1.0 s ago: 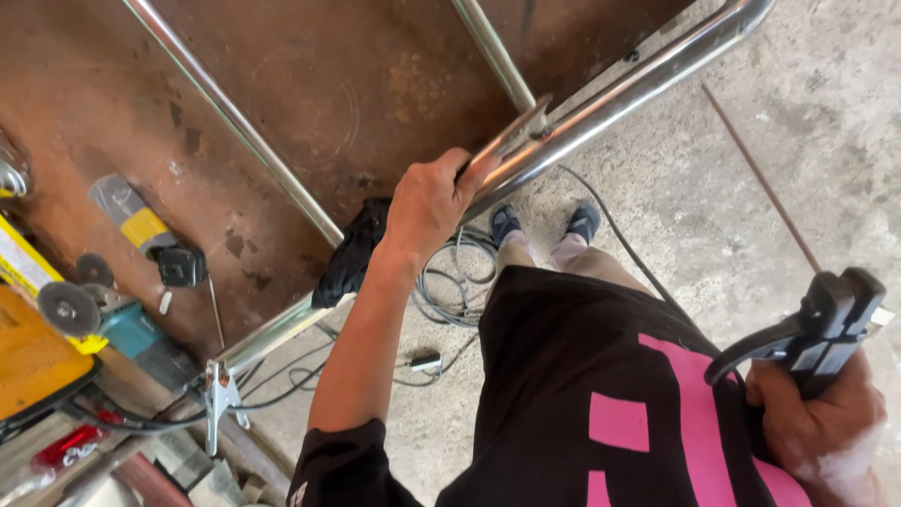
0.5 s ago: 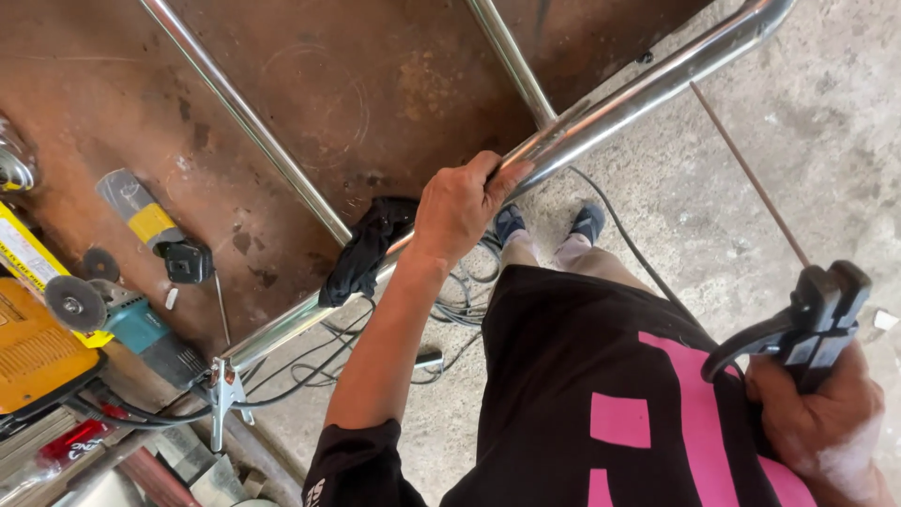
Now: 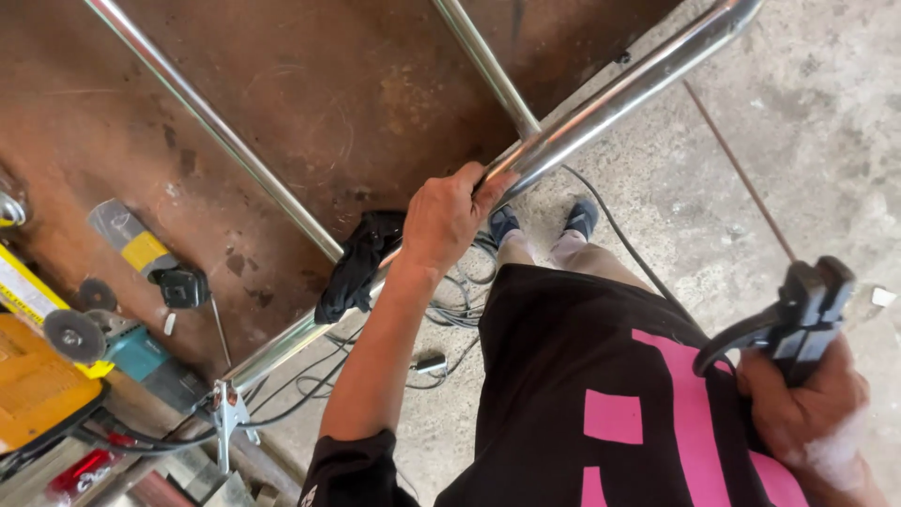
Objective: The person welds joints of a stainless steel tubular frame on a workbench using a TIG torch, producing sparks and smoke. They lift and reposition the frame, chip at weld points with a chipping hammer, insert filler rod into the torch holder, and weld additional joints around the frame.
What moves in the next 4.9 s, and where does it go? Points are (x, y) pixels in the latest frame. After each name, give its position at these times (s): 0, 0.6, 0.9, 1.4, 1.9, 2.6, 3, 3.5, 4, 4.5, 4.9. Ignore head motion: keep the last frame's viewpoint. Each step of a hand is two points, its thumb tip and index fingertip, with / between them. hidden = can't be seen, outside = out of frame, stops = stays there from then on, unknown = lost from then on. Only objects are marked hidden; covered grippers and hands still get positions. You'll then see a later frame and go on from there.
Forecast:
steel chipping hammer: (496, 172) (428, 148) stops
black electrode holder with welding rod: (802, 324) (809, 316) outside outside outside outside outside outside outside outside outside
left hand: (508, 186)/(474, 206) (454, 157)/(437, 144) (625, 109)/(613, 104) outside (828, 22)/(803, 32) outside outside outside outside outside outside
right hand: (756, 360)/(780, 338) (766, 344)/(790, 322) (869, 280)/(890, 257) outside outside outside outside outside outside outside outside

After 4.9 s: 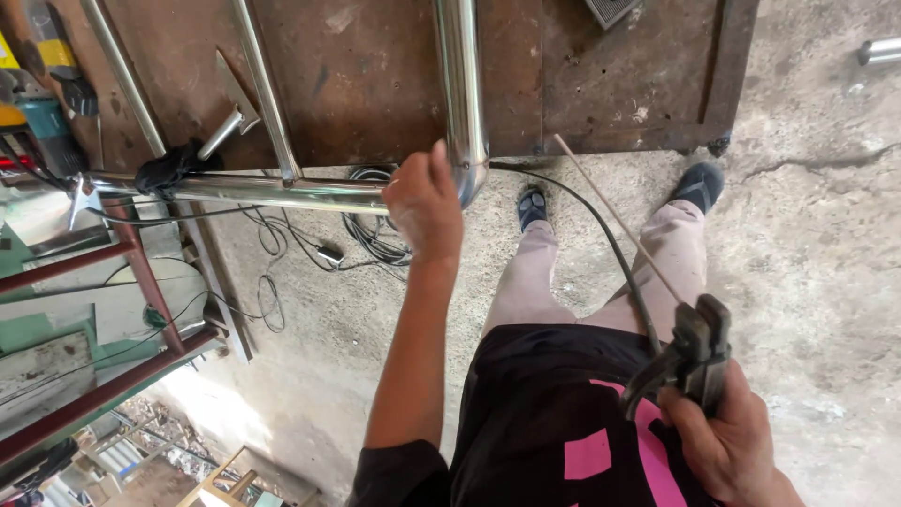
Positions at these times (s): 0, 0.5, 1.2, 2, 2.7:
black electrode holder with welding rod: (698, 355) (654, 348) (639, 335) (637, 328) (636, 327)
left hand: (451, 148)/(450, 177) (592, 375)/(603, 377) (588, 378)/(596, 375) (593, 370)/(599, 373) (591, 371)/(598, 372)
right hand: (672, 399)/(678, 376) (638, 389)/(643, 370) (620, 372)/(626, 360) (618, 363)/(624, 356) (610, 366)/(617, 353)

